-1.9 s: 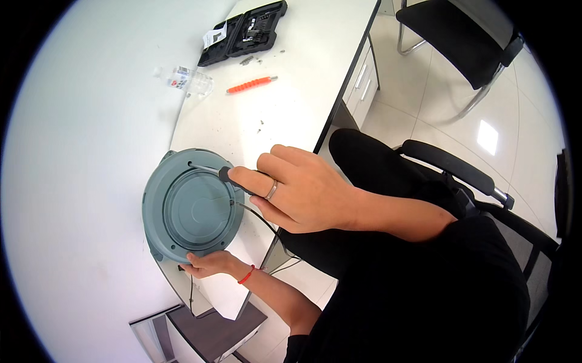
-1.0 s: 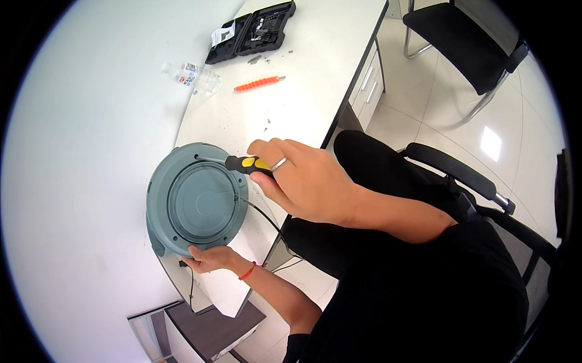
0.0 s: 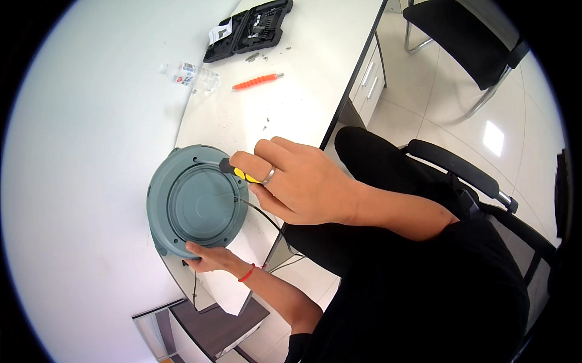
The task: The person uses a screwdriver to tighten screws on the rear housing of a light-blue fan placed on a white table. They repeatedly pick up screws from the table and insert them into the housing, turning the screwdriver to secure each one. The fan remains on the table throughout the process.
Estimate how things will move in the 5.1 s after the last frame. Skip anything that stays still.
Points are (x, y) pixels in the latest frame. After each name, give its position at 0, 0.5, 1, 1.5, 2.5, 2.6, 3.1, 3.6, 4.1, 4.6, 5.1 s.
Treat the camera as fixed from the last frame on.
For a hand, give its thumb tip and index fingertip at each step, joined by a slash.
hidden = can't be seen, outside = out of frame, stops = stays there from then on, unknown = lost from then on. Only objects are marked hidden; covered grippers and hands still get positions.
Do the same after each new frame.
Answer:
black and yellow screwdriver: (226, 166) (228, 164) (229, 160) (228, 159) (229, 160) (225, 169) (226, 170) (223, 164) (346, 103) (447, 83) (432, 70)
left hand: (185, 243)/(181, 238) (187, 238)/(182, 237) (186, 236)/(182, 236) (186, 237)/(181, 237) (186, 238)/(180, 238) (187, 238)/(181, 239) (189, 237)/(178, 239) (193, 231)/(187, 236) (231, 214)/(219, 208) (271, 64)/(266, 66) (258, 65)/(256, 65)
right hand: (258, 189)/(240, 159) (262, 185)/(242, 159) (253, 181)/(249, 159) (247, 169)/(258, 147) (249, 147)/(256, 149) (248, 177)/(251, 156) (251, 185)/(246, 165) (245, 170)/(239, 155) (391, 84)/(378, 89) (476, 89)/(467, 89) (465, 73)/(455, 75)

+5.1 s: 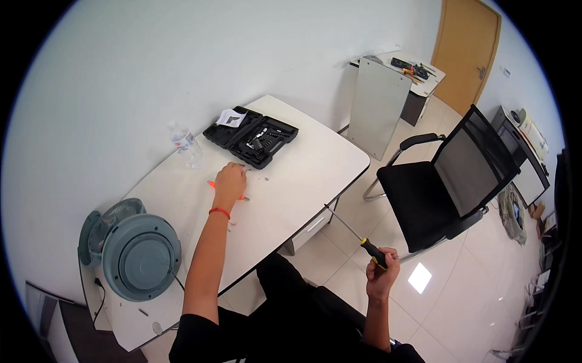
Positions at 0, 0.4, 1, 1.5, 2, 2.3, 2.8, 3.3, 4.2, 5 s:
black and yellow screwdriver: (365, 243) (332, 269) (302, 296) (286, 306) (254, 319) (237, 313) (204, 313) (180, 323) (157, 313) (150, 311)
small silver screw: hidden hidden (214, 314) (207, 322) (194, 335) (174, 324) (135, 294) (125, 289) (135, 289) hidden
left hand: (242, 172)/(241, 170) (224, 256)/(216, 256) (213, 317)/(205, 316) (204, 324)/(198, 325) (190, 339)/(184, 336) (172, 326)/(166, 324) (132, 297)/(139, 294) (131, 296)/(137, 285) (123, 287)/(128, 273) (119, 285)/(125, 270)
right hand: (389, 253)/(381, 251) (367, 263)/(356, 262) (335, 282)/(330, 278) (320, 299)/(315, 288) (285, 314)/(276, 306) (265, 313)/(257, 301) (231, 328)/(226, 309) (208, 347)/(200, 329) (176, 338)/(172, 323) (167, 331)/(166, 322)

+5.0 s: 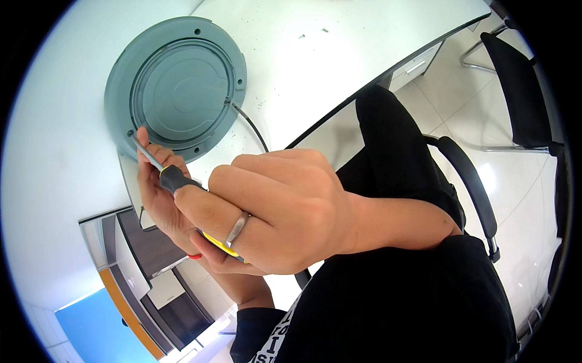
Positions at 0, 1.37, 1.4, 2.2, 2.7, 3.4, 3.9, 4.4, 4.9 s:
black and yellow screwdriver: (170, 178) (165, 162) (164, 166) (165, 162) (165, 158) (168, 158) (163, 159) (177, 173) (163, 168)
left hand: (137, 154)/(145, 128) (141, 181)/(158, 159) (141, 181)/(157, 161) (138, 168)/(157, 145) (138, 174)/(157, 148) (138, 173)/(155, 145) (136, 175)/(152, 148) (131, 177)/(146, 148) (133, 175)/(149, 143)
right hand: (211, 215)/(204, 196) (209, 198)/(202, 169) (208, 200)/(200, 170) (200, 202)/(175, 173) (184, 211)/(165, 161) (188, 208)/(167, 154) (180, 210)/(161, 158) (187, 208)/(155, 161) (186, 206)/(160, 169)

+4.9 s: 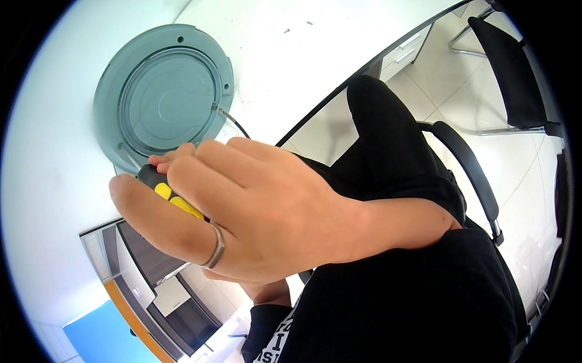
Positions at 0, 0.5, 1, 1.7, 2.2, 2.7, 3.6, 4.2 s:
black and yellow screwdriver: (149, 175) (142, 190) (146, 178) (141, 182) (139, 192) (153, 181) (178, 129) (200, 110)
light-blue desk fan: (164, 95) (164, 95) (164, 95) (164, 95) (164, 95) (164, 95) (119, 126) (124, 119)
left hand: (125, 185)/(137, 153) (123, 191)/(133, 158) (131, 194)/(141, 161) (141, 199)/(149, 165) (162, 197)/(170, 170) (144, 190)/(122, 193) (159, 140)/(134, 140) (159, 136)/(130, 139)
right hand: (176, 212)/(145, 176) (169, 247)/(150, 212) (185, 219)/(174, 188) (186, 219)/(161, 191) (198, 229)/(147, 203) (210, 212)/(170, 178) (259, 149)/(229, 51) (273, 126)/(284, 23)

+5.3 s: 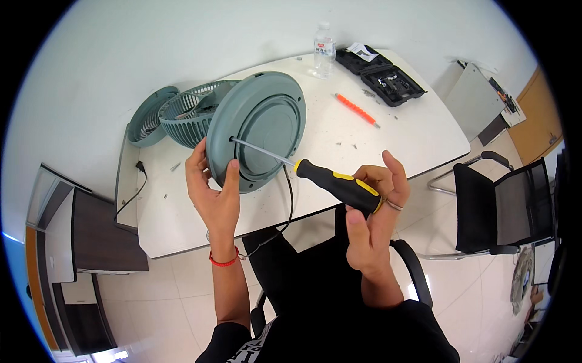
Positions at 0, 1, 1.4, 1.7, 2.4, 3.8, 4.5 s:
black and yellow screwdriver: (302, 168) (292, 183) (312, 174) (311, 172) (309, 174) (353, 196) (476, 236)
left hand: (234, 162)/(207, 142) (229, 168)/(226, 163) (221, 166)/(218, 158) (227, 163)/(224, 155) (226, 158)/(219, 155) (206, 140)/(180, 126) (358, 101)/(360, 95)
right hand: (353, 203)/(386, 154) (311, 253)/(324, 218) (321, 241)/(338, 206) (325, 238)/(341, 209) (323, 232)/(333, 214) (386, 252)/(383, 223) (485, 270)/(481, 257)

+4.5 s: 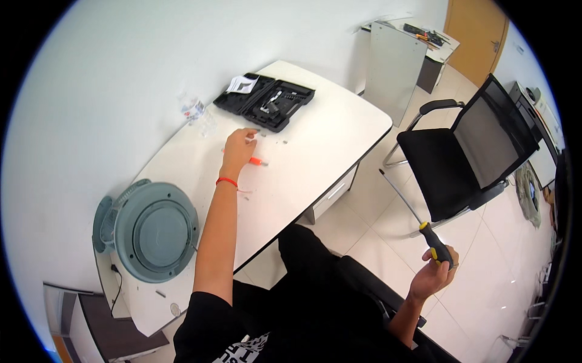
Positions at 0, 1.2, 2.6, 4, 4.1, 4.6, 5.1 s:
black and yellow screwdriver: (425, 228) (399, 225) (420, 225) (322, 236) (309, 248) (284, 268) (271, 279)
small silver screw: hidden hidden hidden (225, 197) (215, 212) (199, 250) (196, 268)
left hand: (253, 140)/(254, 132) (248, 138)/(249, 135) (247, 134)/(252, 129) (220, 200)/(223, 193) (213, 217)/(215, 210) (196, 257)/(196, 248) (191, 272)/(193, 266)
right hand: (448, 263)/(442, 246) (429, 253)/(423, 241) (444, 250)/(440, 239) (363, 259)/(356, 232) (352, 268)/(345, 240) (323, 288)/(317, 260) (307, 294)/(302, 273)

